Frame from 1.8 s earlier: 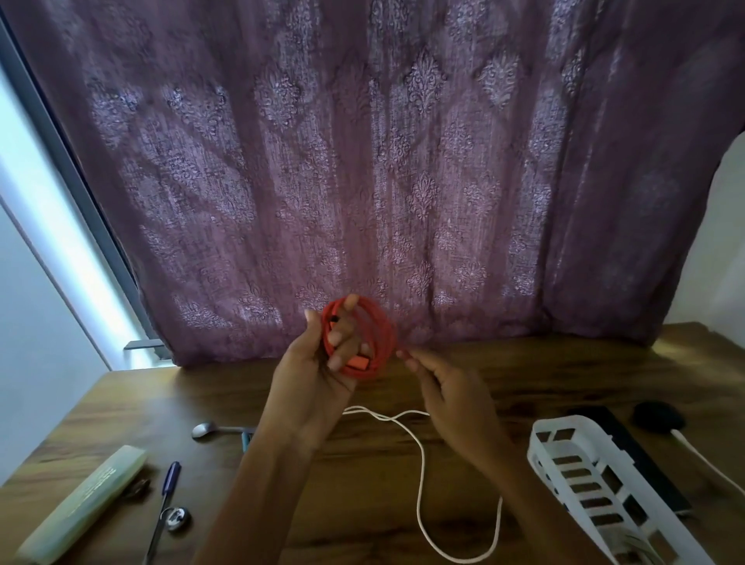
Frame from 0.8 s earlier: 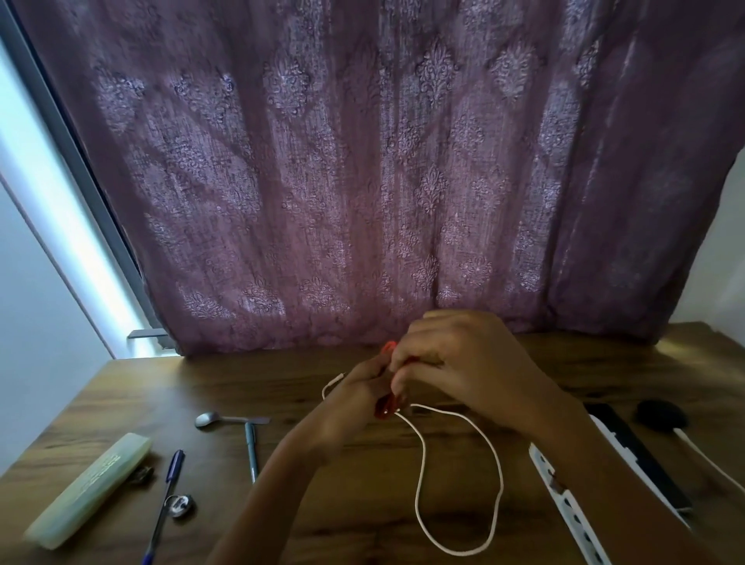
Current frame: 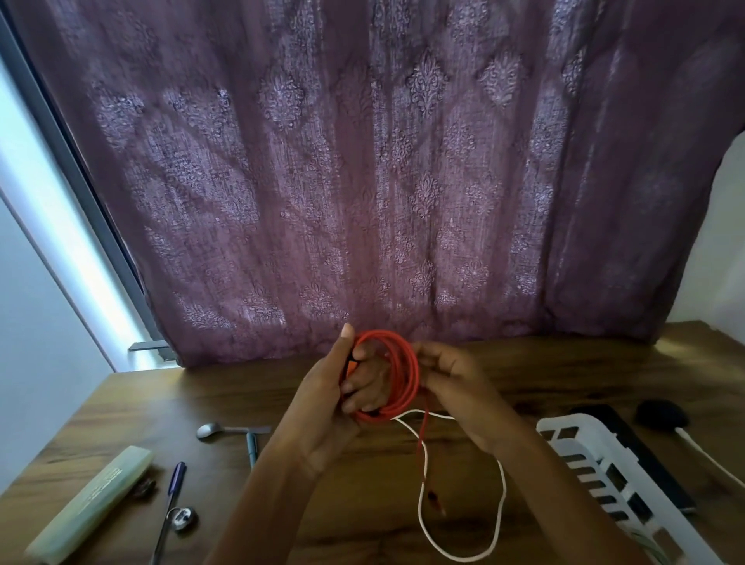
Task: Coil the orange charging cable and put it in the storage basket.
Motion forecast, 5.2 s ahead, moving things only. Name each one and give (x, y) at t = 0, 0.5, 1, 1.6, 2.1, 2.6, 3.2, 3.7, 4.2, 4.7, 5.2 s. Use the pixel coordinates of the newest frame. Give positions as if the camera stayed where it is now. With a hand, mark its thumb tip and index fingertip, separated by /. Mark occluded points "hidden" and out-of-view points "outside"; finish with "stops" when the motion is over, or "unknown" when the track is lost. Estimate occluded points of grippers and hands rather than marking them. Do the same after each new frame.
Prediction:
orange charging cable: (384, 376) (389, 404) (394, 396) (407, 400) (400, 400) (425, 399) (433, 410) (420, 394) (434, 406) (420, 392) (424, 396)
left hand: (351, 320)/(366, 358) (382, 359)/(405, 390) (379, 355)/(399, 378) (392, 362)/(400, 378) (379, 361)/(399, 382) (399, 381)/(416, 390) (415, 372)/(424, 353) (397, 359)/(396, 347) (409, 383)/(430, 364) (395, 373)/(409, 357) (399, 375)/(416, 350)
right hand: (406, 370)/(393, 365) (401, 387)/(392, 388) (404, 378)/(408, 360) (420, 364)/(430, 382) (450, 344)/(449, 347) (440, 356)/(430, 369) (436, 367)/(431, 366) (425, 390)/(417, 394) (445, 401)/(432, 374) (435, 394)/(433, 381) (436, 371)/(452, 406)

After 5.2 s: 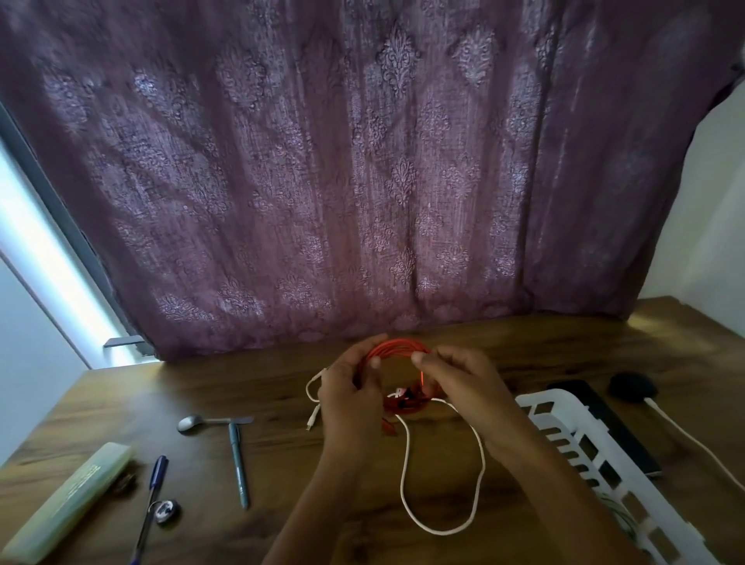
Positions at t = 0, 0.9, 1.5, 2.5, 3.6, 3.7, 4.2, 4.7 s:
orange charging cable: (398, 377) (393, 365) (390, 363) (425, 368) (401, 357) (405, 360) (459, 387) (528, 442)
left hand: (373, 358)/(389, 333) (363, 352)/(379, 320) (364, 357)/(373, 333) (411, 388)/(425, 395) (387, 368)/(401, 364) (388, 367)/(402, 361) (442, 389)/(457, 398) (500, 437)/(520, 447)
right hand: (410, 352)/(425, 386) (422, 352)/(413, 365) (423, 347)/(419, 334) (432, 358)/(438, 336) (432, 354)/(427, 350) (435, 362)/(432, 353) (492, 400)/(489, 397) (566, 465)/(565, 463)

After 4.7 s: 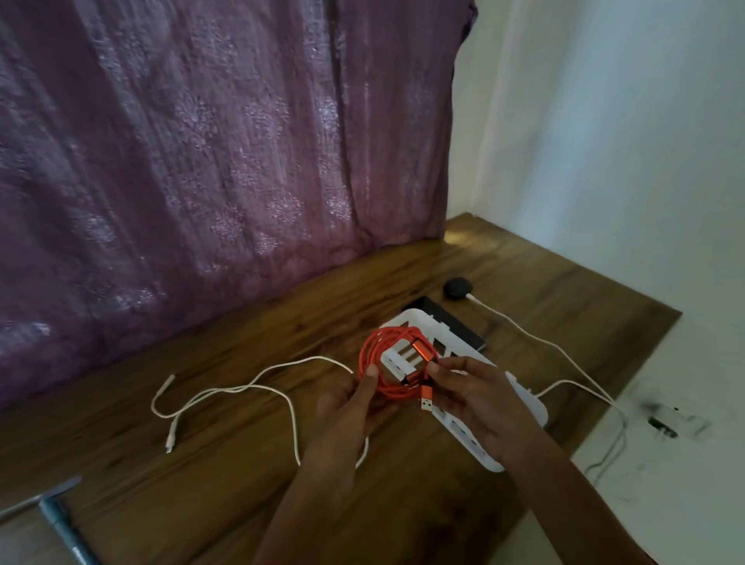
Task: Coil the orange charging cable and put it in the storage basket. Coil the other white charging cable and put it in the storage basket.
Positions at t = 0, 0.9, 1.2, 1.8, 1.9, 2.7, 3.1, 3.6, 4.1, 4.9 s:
orange charging cable: (398, 363) (432, 335) (428, 340) (425, 363) stops
white charging cable: (289, 404) (289, 404) (289, 404) (289, 404) (289, 404) (289, 404) (289, 404) (289, 404) (292, 394) (269, 426)
left hand: (375, 370)/(393, 371) (426, 353)/(402, 340) (428, 355)/(393, 350) (419, 366)/(393, 353) (417, 368)/(393, 354) (419, 361)/(396, 356) (379, 389)/(355, 379) (223, 470)/(195, 450) (149, 505)/(132, 480) (139, 382)/(177, 399)
right hand: (430, 370)/(429, 368) (437, 322)/(438, 314) (426, 320)/(424, 313) (412, 341)/(408, 340) (414, 342)/(407, 341) (422, 344)/(412, 339) (392, 339)/(387, 336) (229, 416)/(222, 410) (180, 439)/(174, 435) (165, 389)/(142, 393)

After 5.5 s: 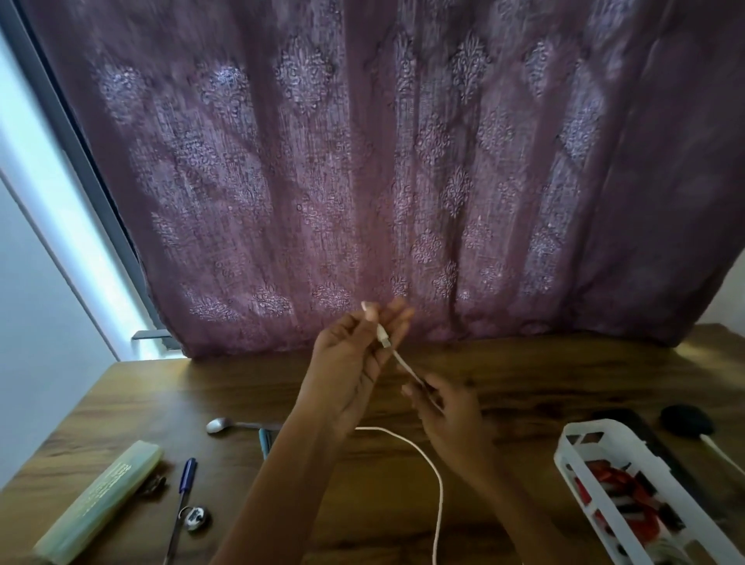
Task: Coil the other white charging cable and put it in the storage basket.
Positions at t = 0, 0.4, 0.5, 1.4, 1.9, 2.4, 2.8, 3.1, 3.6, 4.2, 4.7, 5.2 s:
white charging cable: (417, 431) (392, 403) (399, 401) (412, 332) (386, 313) (360, 295) (431, 346) (439, 339) (378, 306) (431, 353) (443, 338) (375, 303)
left hand: (371, 308)/(387, 308) (365, 338)/(365, 342) (379, 350)/(379, 353) (392, 304)/(412, 317) (370, 277)/(391, 281) (380, 298)/(376, 308) (433, 333)/(454, 353) (429, 300)/(460, 318) (364, 271)/(387, 266) (441, 334)/(458, 359) (425, 295)/(471, 324) (348, 277)/(381, 261)
right hand: (405, 387)/(398, 368) (420, 388)/(402, 391) (433, 371)/(415, 385) (439, 336)/(423, 302) (426, 358)/(420, 339) (452, 376)/(424, 366) (482, 289)/(466, 282) (482, 294)/(461, 272) (444, 370)/(433, 351) (467, 344)/(468, 340) (478, 297)/(476, 290) (439, 366)/(424, 365)

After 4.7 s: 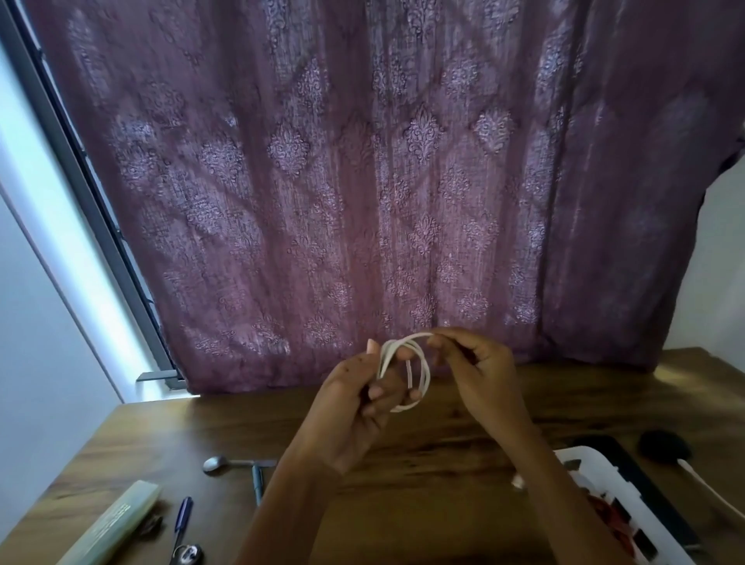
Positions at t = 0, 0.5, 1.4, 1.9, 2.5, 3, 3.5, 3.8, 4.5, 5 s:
white charging cable: (404, 373) (347, 343) (403, 395) (390, 391) (378, 398) (386, 410) (376, 400) (373, 387) (375, 394) (380, 391)
left hand: (380, 338)/(414, 363) (317, 324)/(346, 308) (390, 370)/(425, 390) (365, 353)/(390, 384) (359, 360)/(372, 396) (367, 372)/(377, 391) (351, 366)/(364, 388) (347, 362)/(362, 381) (354, 364)/(362, 377) (353, 356)/(371, 382)
right hand: (431, 336)/(425, 331) (404, 398)/(390, 398) (417, 345)/(403, 331) (411, 365)/(394, 360) (397, 363)/(375, 388) (388, 402)/(377, 404) (383, 394)/(399, 384) (364, 408)/(370, 398) (412, 347)/(421, 365) (427, 342)/(422, 349)

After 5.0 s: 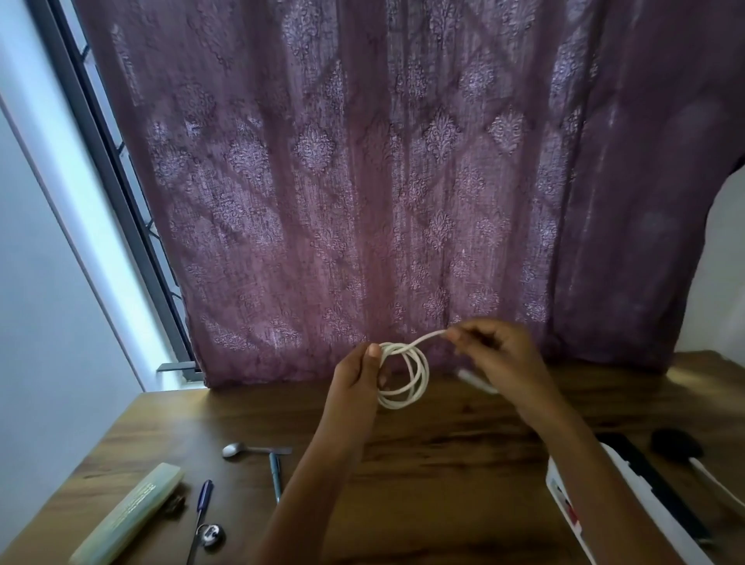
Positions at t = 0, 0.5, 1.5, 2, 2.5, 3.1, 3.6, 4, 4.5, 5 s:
white charging cable: (402, 375) (434, 387) (416, 375) (413, 378) (421, 385) (396, 368) (387, 375) (410, 389) (410, 380) (391, 375)
left hand: (375, 341)/(392, 367) (414, 370)/(432, 378) (397, 354)/(409, 357) (395, 355)/(397, 336) (409, 369)/(416, 355) (384, 347)/(390, 342) (373, 354)/(380, 353) (406, 381)/(401, 356) (395, 349)/(406, 358) (387, 349)/(391, 352)
right hand: (447, 330)/(442, 335) (444, 358)/(439, 362) (419, 373)/(413, 372) (424, 377)/(432, 352) (425, 380)/(424, 339) (413, 362)/(412, 385) (431, 336)/(433, 349) (436, 357)/(425, 368) (428, 363)/(422, 357) (394, 374)/(388, 376)

